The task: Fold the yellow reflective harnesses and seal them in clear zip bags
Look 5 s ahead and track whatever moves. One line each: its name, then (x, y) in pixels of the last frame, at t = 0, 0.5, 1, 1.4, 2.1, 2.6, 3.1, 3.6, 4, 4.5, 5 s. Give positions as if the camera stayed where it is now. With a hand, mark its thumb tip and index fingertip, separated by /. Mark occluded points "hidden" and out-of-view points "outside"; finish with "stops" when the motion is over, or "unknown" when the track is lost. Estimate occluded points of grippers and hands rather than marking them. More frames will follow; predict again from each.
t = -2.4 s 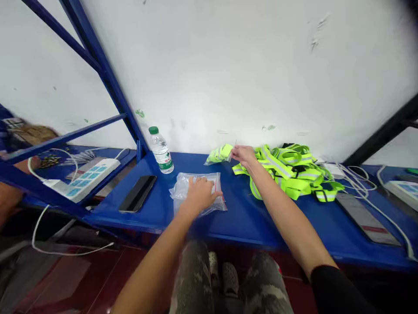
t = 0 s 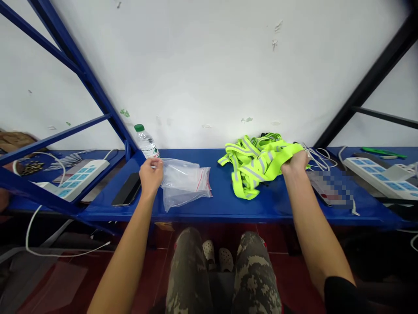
yellow reflective harness: (265, 163) (259, 145) (261, 146) (247, 160) (244, 158) (245, 160) (248, 164) (249, 162) (265, 137) (242, 148) (242, 148)
clear zip bag: hidden (207, 156) (207, 156) (207, 156) (207, 156) (207, 156) (207, 156) (207, 156) (214, 153) (197, 158) (193, 168)
right hand: (292, 137)/(286, 139) (279, 113)/(264, 123) (302, 125)/(298, 123) (251, 162)/(243, 160) (250, 169)/(244, 165) (259, 170)/(249, 162) (264, 169)/(255, 160) (249, 165)/(255, 139) (274, 128)/(283, 113) (214, 166)/(217, 157) (207, 168)/(212, 163)

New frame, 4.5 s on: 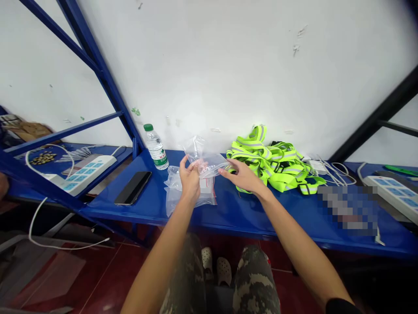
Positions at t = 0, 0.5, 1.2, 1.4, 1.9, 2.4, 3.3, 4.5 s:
clear zip bag: (204, 162) (200, 172) (191, 185) (190, 183) (185, 175) (186, 171) stops
left hand: (200, 162)/(189, 155) (186, 165)/(186, 167) (198, 190)/(198, 182) (202, 188)/(198, 178) (205, 173)/(207, 166) (237, 169)/(238, 161) (232, 169)/(233, 163) (224, 149)/(223, 149)
right hand: (222, 172)/(225, 162) (215, 174)/(220, 169) (208, 186)/(210, 175) (220, 181)/(221, 176) (229, 177)/(228, 172) (246, 175)/(243, 168) (251, 171)/(252, 177) (270, 151)/(272, 151)

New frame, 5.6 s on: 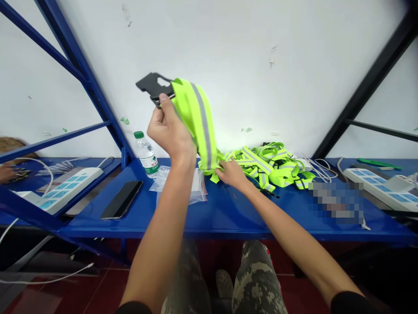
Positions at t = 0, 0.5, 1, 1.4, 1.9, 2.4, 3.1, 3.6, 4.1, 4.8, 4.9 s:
yellow reflective harness: (204, 135) (243, 134) (263, 144) (249, 135) (239, 174) (249, 146) (248, 182) (240, 176) (249, 154) (232, 163) (231, 162)
left hand: (161, 94)/(174, 120) (176, 136)/(176, 145) (191, 127)/(190, 129) (165, 120)/(143, 111) (197, 132)/(183, 117) (186, 116)/(181, 102) (249, 166)/(240, 142) (241, 148)/(237, 146) (188, 127)/(183, 119) (226, 169)/(225, 152) (226, 169)/(224, 152)
right hand: (218, 168)/(218, 169) (276, 110)/(277, 108) (288, 91)/(293, 73) (291, 120)/(305, 90) (281, 171)/(284, 161) unknown

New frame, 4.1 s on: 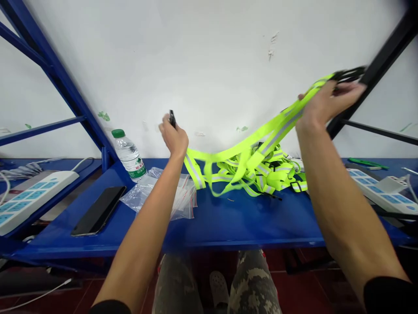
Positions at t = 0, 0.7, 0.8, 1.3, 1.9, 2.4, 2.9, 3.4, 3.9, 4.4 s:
yellow reflective harness: (245, 155) (227, 165) (226, 164) (226, 165) (226, 166) (227, 166) stops
left hand: (177, 126)/(172, 116) (220, 173)/(220, 154) (221, 173)/(219, 154) (225, 176)/(222, 164) (224, 175)/(218, 161) (224, 178)/(218, 160) (224, 179)/(214, 161) (224, 179)/(218, 161) (225, 179)/(224, 159) (226, 179)/(222, 156)
right hand: (324, 85)/(295, 88) (235, 172)/(234, 173) (236, 171)/(234, 172) (238, 172)/(236, 175) (237, 171)/(234, 174) (233, 173)/(232, 176) (233, 173)/(232, 177) (230, 177)/(229, 174) (240, 171)/(240, 166) (241, 169)/(242, 164)

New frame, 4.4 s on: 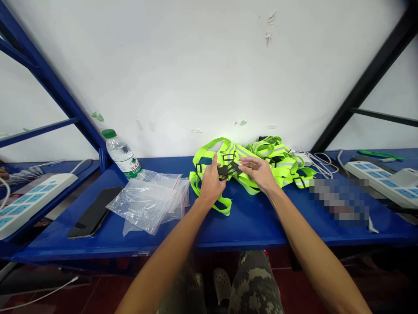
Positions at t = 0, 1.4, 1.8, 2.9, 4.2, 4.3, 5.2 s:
yellow reflective harness: (225, 166) (230, 179) (229, 176) (227, 165) (216, 173) (215, 170) (237, 112)
left hand: (223, 177)/(219, 154) (229, 175)/(222, 173) (222, 167)/(204, 164) (186, 139)/(175, 131) (215, 141)/(203, 148) (223, 148)/(214, 146) (181, 127)/(177, 126)
right hand: (238, 167)/(240, 161) (239, 181)/(238, 171) (252, 177)/(255, 172) (273, 171)/(284, 171) (220, 133)/(219, 129) (225, 129)/(223, 123) (338, 46)/(306, 53)

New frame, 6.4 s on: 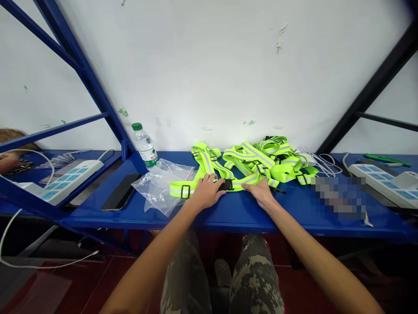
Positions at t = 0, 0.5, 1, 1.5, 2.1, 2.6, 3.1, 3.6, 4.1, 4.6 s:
yellow reflective harness: (214, 173) (215, 174) (214, 174) (213, 171) (212, 173) (211, 172) (207, 178) (210, 176) (211, 170) (212, 171)
left hand: (228, 192)/(224, 183) (223, 190)/(223, 186) (222, 187)/(223, 179) (228, 188)/(228, 179) (220, 193)/(221, 188) (218, 188)/(219, 190) (192, 206)/(182, 199) (205, 196)/(197, 184) (227, 184)/(227, 184) (232, 195)/(228, 190)
right hand: (240, 184)/(245, 180) (248, 185)/(253, 178) (251, 182)/(248, 180) (247, 184)/(239, 182) (238, 192)/(233, 192) (228, 197)/(220, 190) (231, 199)/(219, 191) (231, 200)/(219, 193) (235, 199)/(222, 194) (233, 186)/(231, 187)

